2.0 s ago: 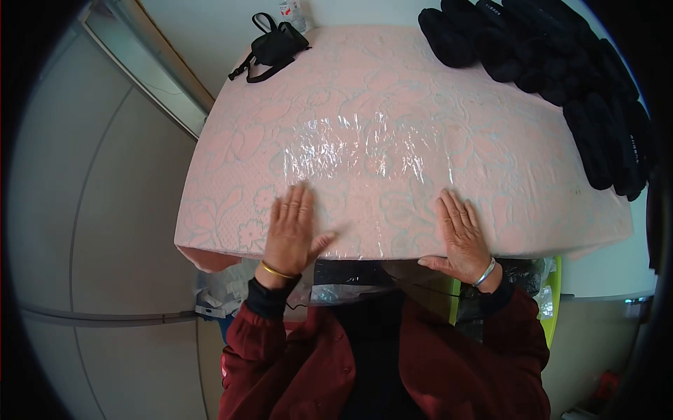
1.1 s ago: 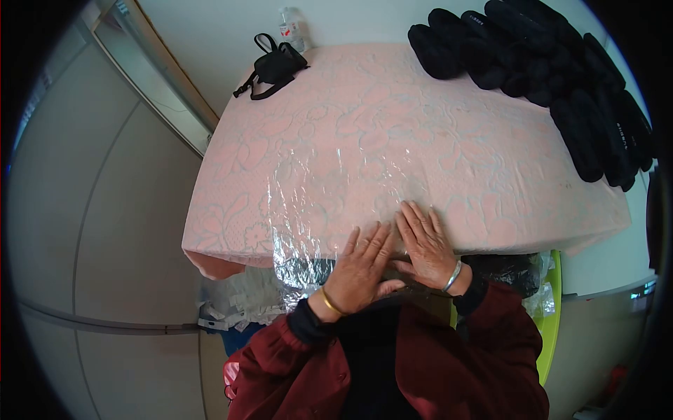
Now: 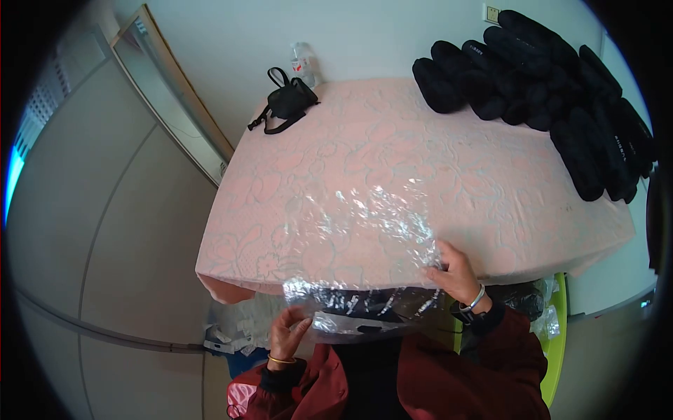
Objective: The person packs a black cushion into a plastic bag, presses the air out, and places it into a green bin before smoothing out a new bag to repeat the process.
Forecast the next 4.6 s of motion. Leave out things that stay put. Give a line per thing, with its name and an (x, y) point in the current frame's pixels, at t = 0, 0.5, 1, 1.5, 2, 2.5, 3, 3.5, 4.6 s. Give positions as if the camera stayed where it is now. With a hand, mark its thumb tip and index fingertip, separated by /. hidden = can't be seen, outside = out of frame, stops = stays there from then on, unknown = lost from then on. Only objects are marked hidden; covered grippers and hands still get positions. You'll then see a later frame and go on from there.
clear plastic bag with white strip: (361, 255) (415, 225) (419, 216) (411, 213) (390, 215) (382, 185) (395, 210) (373, 210) (367, 209)
left hand: (307, 321)/(298, 304) (321, 301)/(311, 284) (389, 320)/(389, 292) (381, 248)/(378, 219) (324, 218)/(289, 195) (320, 209)/(285, 171) (344, 290)/(323, 255) (301, 277)/(291, 259) (329, 287)/(300, 248)
right hand: (423, 270)/(425, 244) (487, 226)/(478, 223) (447, 253)/(436, 255) (407, 283)/(385, 292) (455, 280)/(459, 255) (435, 286)/(437, 263) (393, 293)/(394, 272) (446, 267)/(442, 250) (429, 289)/(440, 231)

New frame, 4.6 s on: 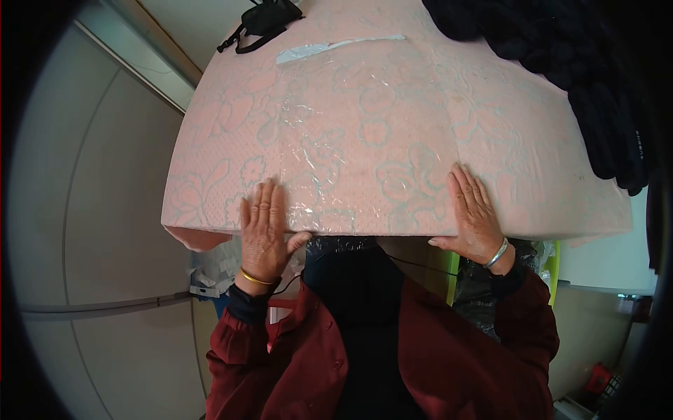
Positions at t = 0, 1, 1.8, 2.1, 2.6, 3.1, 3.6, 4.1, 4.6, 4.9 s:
left hand: (313, 235)/(276, 187) (319, 239)/(298, 193) (316, 274)/(306, 262) (403, 233)/(382, 180) (304, 234)/(265, 188) (288, 251)/(261, 227) (364, 257)/(362, 231) (395, 250)/(383, 206) (354, 220)/(329, 173) (343, 211)/(308, 169)

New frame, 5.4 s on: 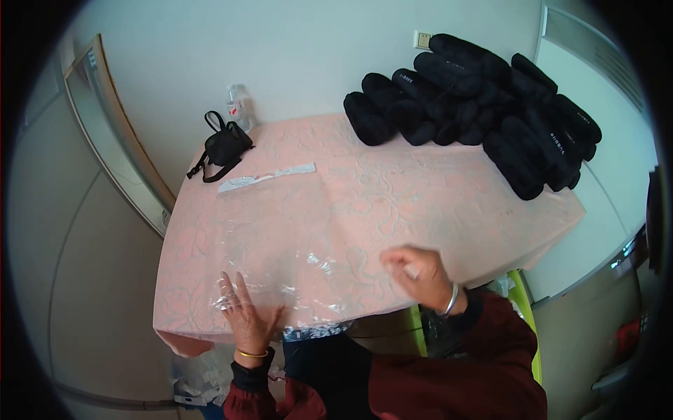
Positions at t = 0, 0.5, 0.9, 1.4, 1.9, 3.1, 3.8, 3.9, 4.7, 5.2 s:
black cushion with white lettering: (368, 119) (368, 119) (360, 115) (362, 117) (362, 152) (352, 235) (356, 274) (354, 271) stops
left hand: (283, 304)/(235, 274) (285, 318)/(260, 285) (286, 316)/(263, 283) (282, 313)/(261, 280) (285, 315)/(261, 287) (366, 320)/(343, 274) (304, 307)/(298, 296) (295, 299)/(295, 286) (373, 301)/(356, 258) (342, 310)/(306, 257)
right hand: (389, 270)/(384, 256) (388, 147)/(397, 127) (358, 143)/(362, 117) (368, 135)/(364, 125) (386, 153)/(391, 155) (372, 221)/(377, 209) (391, 314)/(384, 305) (394, 293)/(395, 279) (361, 281)/(363, 236) (383, 293)/(381, 235)

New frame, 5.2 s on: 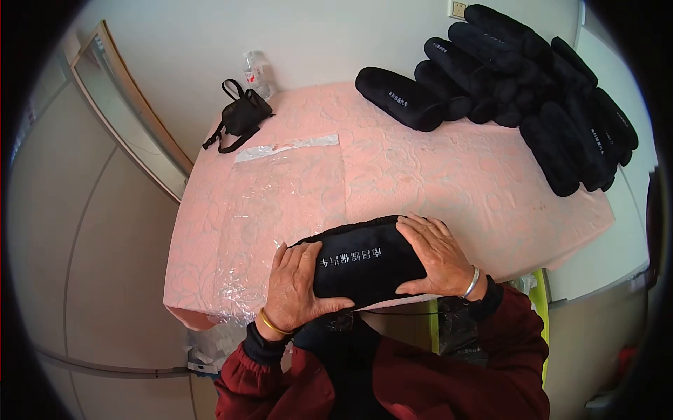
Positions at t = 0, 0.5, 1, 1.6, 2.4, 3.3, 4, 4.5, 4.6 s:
black cushion with white lettering: (365, 261) (371, 267) (365, 279) (358, 271) (364, 284) (358, 265) (364, 279) (365, 290) (365, 283)
left hand: (351, 305)/(317, 243) (342, 315)/(307, 252) (311, 303)/(286, 255) (350, 311)/(330, 246) (309, 317)/(285, 258) (341, 295)/(314, 233) (297, 285)/(271, 234) (370, 321)/(361, 262) (364, 317)/(360, 256)
right hand: (398, 290)/(403, 224) (419, 295)/(426, 232) (423, 293)/(431, 236) (379, 305)/(371, 244) (433, 292)/(445, 244) (385, 283)/(395, 219) (444, 279)/(455, 237) (385, 317)/(385, 275) (386, 313)/(381, 263)

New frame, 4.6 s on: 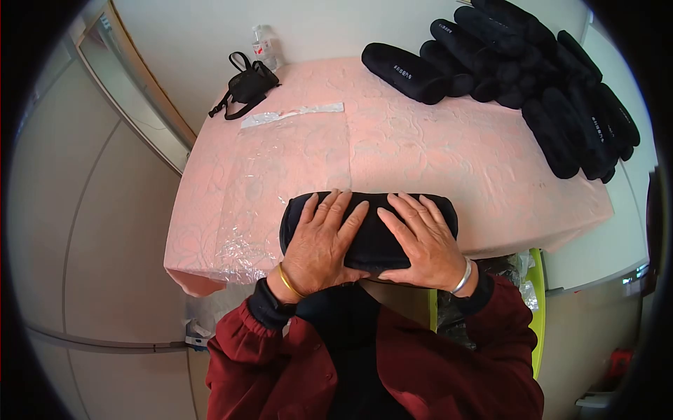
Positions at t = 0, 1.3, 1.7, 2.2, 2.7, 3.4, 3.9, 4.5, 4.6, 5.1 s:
clear plastic bag with white strip: (286, 178) (286, 178) (286, 178) (286, 178) (286, 178) (293, 192) (268, 205) (271, 206) (272, 205) (288, 205)
black cushion with white lettering: (368, 232) (372, 223) (369, 218) (357, 224) (225, 167) (223, 254) (255, 316) (240, 284) (243, 273) (276, 233)
left hand: (367, 268)/(365, 203) (339, 253)/(326, 187) (334, 266)/(330, 192) (331, 269)/(304, 214) (204, 263)/(201, 233) (193, 344)/(201, 317) (203, 358)/(196, 328) (199, 338)/(195, 312) (201, 329)/(198, 305) (230, 281)/(225, 258)
right hand: (389, 266)/(385, 210) (399, 242)/(402, 193) (408, 241)/(402, 175) (407, 231)/(389, 185) (345, 244)/(331, 223) (311, 252)/(305, 241) (302, 228)/(297, 227) (280, 250)/(273, 247) (273, 258)/(266, 255) (269, 284)/(264, 279)

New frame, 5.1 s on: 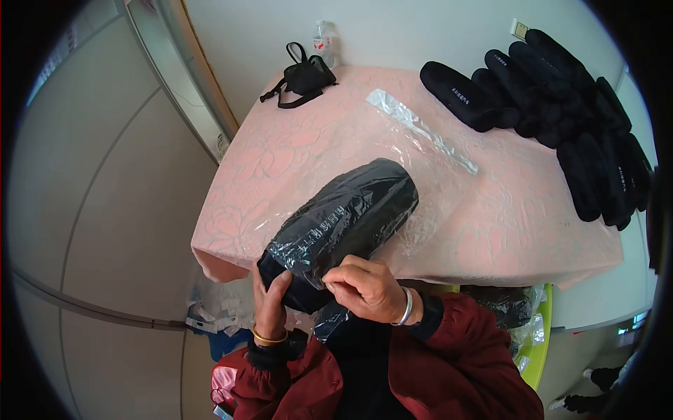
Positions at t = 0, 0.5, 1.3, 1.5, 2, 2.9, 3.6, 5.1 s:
clear plastic bag with white strip: (363, 205) (388, 210) (396, 216) (397, 216) (399, 215) (392, 224) stops
black cushion with white lettering: (340, 231) (381, 219) (409, 222) (411, 219) (408, 222) (396, 229) (402, 229) (398, 220)
left hand: (283, 273)/(277, 248) (331, 253)/(325, 231) (353, 250)/(349, 222) (356, 246)/(352, 222) (297, 276)/(312, 256) (315, 264)/(314, 237) (312, 246)/(319, 232) (373, 254)/(343, 198)
right hand: (331, 282)/(330, 277) (332, 311)/(333, 307) (404, 262)/(412, 196) (390, 267)/(395, 199) (385, 262)/(392, 196) (439, 240)/(448, 194) (424, 238)/(440, 191) (436, 251)/(449, 197)

